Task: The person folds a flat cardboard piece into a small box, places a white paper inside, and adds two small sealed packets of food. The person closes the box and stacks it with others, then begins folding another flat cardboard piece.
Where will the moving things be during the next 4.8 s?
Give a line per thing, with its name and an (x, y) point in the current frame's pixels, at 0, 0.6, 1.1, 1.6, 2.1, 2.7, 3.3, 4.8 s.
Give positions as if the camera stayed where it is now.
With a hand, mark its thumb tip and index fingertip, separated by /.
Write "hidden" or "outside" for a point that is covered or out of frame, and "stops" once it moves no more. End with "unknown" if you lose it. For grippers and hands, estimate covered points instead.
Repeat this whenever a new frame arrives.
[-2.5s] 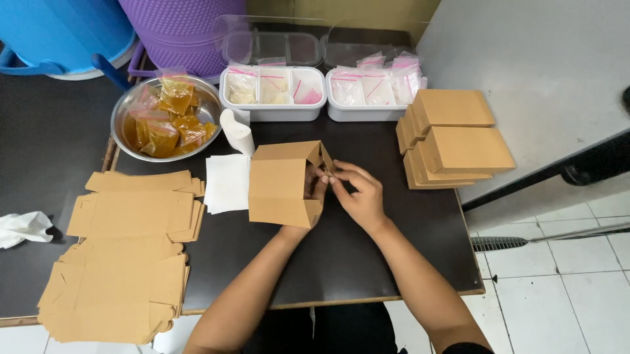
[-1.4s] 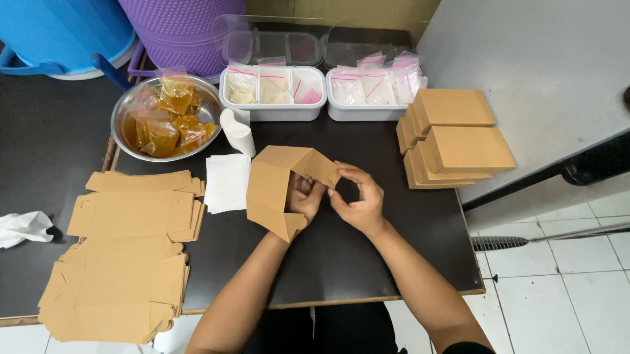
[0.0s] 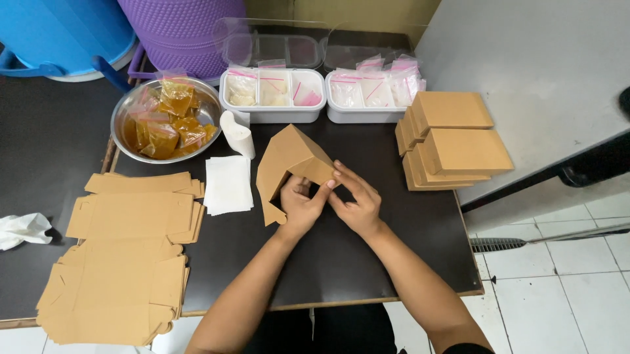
brown cardboard box: (291, 165) (304, 172) (291, 159) (284, 166) (304, 158) (317, 148) (318, 147) (303, 145)
left hand: (335, 181)/(325, 166) (324, 175)/(313, 165) (299, 167)/(285, 152) (315, 179)/(308, 170) (334, 177)/(331, 180) (330, 180)/(323, 192) (336, 180)/(330, 185) (321, 181)/(317, 190)
right hand: (326, 186)/(334, 172) (344, 181)/(360, 163) (329, 182)/(335, 172) (335, 195)/(334, 198) (331, 186)/(331, 175) (341, 177)/(349, 182) (345, 175)/(347, 173) (335, 185)/(335, 184)

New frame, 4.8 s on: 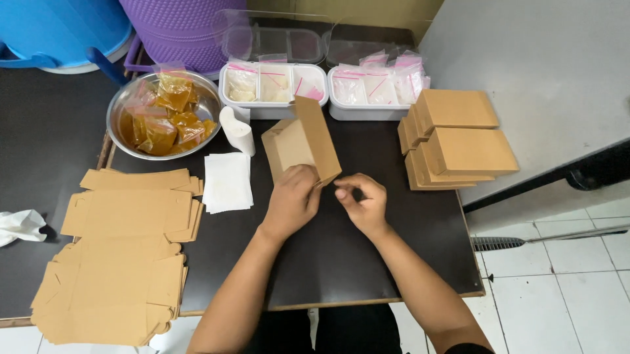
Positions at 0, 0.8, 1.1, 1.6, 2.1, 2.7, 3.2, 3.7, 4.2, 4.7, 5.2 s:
brown cardboard box: (303, 144) (319, 155) (319, 153) (318, 153) (319, 154) (312, 153) (308, 158) (281, 165) (291, 160) stops
left hand: (322, 181)/(317, 190) (329, 178)/(332, 178) (330, 178)/(333, 181) (329, 180)/(331, 171) (333, 181)/(338, 174) (332, 187)/(335, 189) (336, 184)/(336, 162) (313, 163)/(309, 158) (327, 172)/(317, 158) (328, 167)/(323, 165) (326, 168)/(319, 164)
right hand: (336, 185)/(336, 184) (346, 177)/(351, 180) (351, 176)/(356, 179) (345, 173)/(349, 173) (345, 172)/(350, 176) (353, 164)/(362, 142) (338, 185)/(358, 153) (327, 195)/(342, 161) (330, 183)/(344, 176) (338, 179)/(352, 182) (342, 174)/(348, 178)

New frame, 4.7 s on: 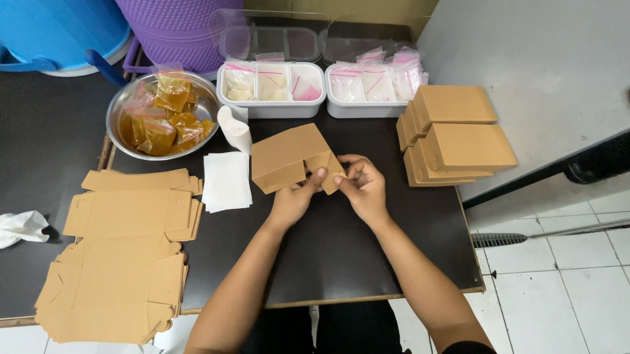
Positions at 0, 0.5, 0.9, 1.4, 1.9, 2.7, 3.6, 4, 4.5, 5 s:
brown cardboard box: (294, 158) (293, 158) (295, 158) (294, 166) (283, 167) (302, 166) (308, 165) (314, 168) (307, 168) (300, 158)
left hand: (326, 164)/(322, 163) (324, 166)/(318, 162) (329, 166)/(324, 167) (339, 169)/(330, 169) (289, 177)/(298, 174) (329, 182)/(330, 183) (334, 176)/(329, 176) (337, 176)/(331, 177) (336, 179)/(332, 176) (323, 180)/(321, 189)
right hand: (337, 176)/(351, 179) (341, 172)/(346, 175) (339, 172)/(347, 174) (331, 174)/(336, 190) (355, 165)/(349, 172) (342, 167)/(351, 170) (352, 163)/(355, 169) (348, 163)/(346, 157) (336, 175)/(346, 172) (337, 172)/(338, 171)

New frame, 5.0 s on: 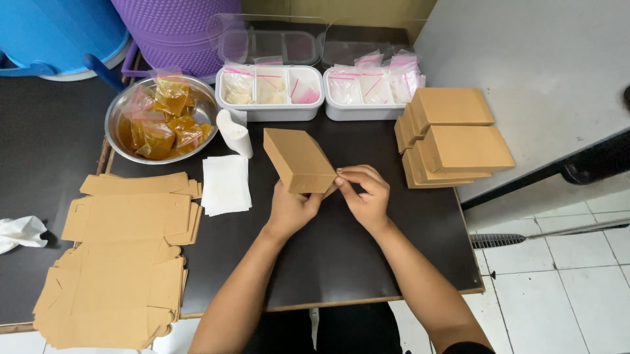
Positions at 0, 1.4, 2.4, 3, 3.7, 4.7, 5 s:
brown cardboard box: (299, 161) (308, 157) (336, 169) (312, 133) stops
white paper sheet: (226, 184) (226, 184) (226, 184) (226, 184) (226, 184) (213, 185) (212, 185)
left hand: (322, 183)/(320, 192) (334, 205)/(340, 183) (317, 215)/(302, 162) (302, 176)/(282, 145) (227, 218)/(232, 188) (213, 210)/(209, 189) (216, 209)/(209, 190)
right hand: (336, 175)/(336, 174) (328, 178)/(339, 158) (363, 152)/(373, 135) (342, 142)/(345, 126) (265, 223)/(267, 213) (222, 174)/(210, 162) (219, 174)/(207, 163)

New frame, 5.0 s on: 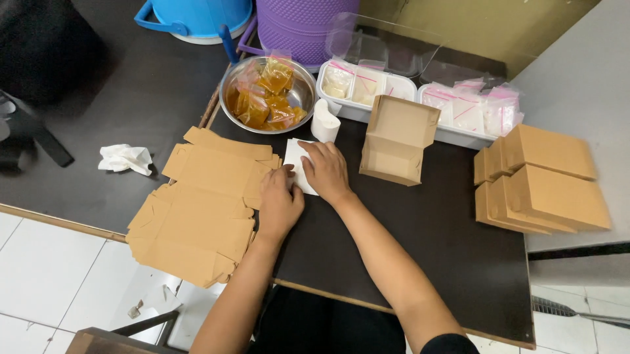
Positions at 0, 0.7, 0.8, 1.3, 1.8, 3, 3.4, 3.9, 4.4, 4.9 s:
white paper sheet: (298, 165) (299, 165) (298, 166) (319, 165) (403, 145) (396, 158) (394, 161) (396, 165) (395, 166) (393, 174)
left hand: (293, 187)/(293, 168) (296, 187)/(293, 168) (295, 185)/(289, 164) (301, 170)/(296, 164) (387, 138)/(377, 121) (379, 157)/(384, 148) (369, 160)/(374, 156) (367, 156)/(372, 155) (370, 157)/(372, 155) (373, 163)/(374, 167)
right hand: (304, 157)/(299, 144) (307, 150)/(301, 140) (307, 150)/(300, 141) (340, 155)/(339, 125) (428, 142)/(443, 136) (409, 166)/(403, 155) (410, 168)/(404, 161) (410, 170)/(405, 162) (409, 171)/(404, 160) (405, 182)/(405, 172)

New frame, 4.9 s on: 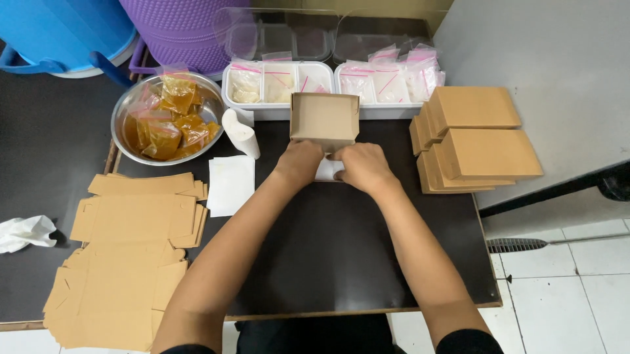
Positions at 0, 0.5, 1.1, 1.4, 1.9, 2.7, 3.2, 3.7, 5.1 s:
white paper sheet: (327, 168) (326, 168) (334, 167) (335, 172) (333, 168) (335, 165) (326, 158) (320, 159) (315, 160)
left hand: (308, 159)/(311, 163) (312, 169)/(310, 161) (325, 166)/(321, 158) (327, 170)/(322, 164) (327, 167)/(328, 158) (329, 170)/(324, 171) (325, 180)/(324, 179) (316, 180)/(315, 182) (314, 181)/(309, 179)
right hand: (338, 174)/(336, 163) (335, 175)/(337, 163) (352, 155)/(346, 151) (347, 167)/(340, 164) (347, 169)/(338, 158) (347, 171)/(337, 158) (338, 182)/(337, 170) (338, 182)/(337, 176) (330, 183)/(328, 178)

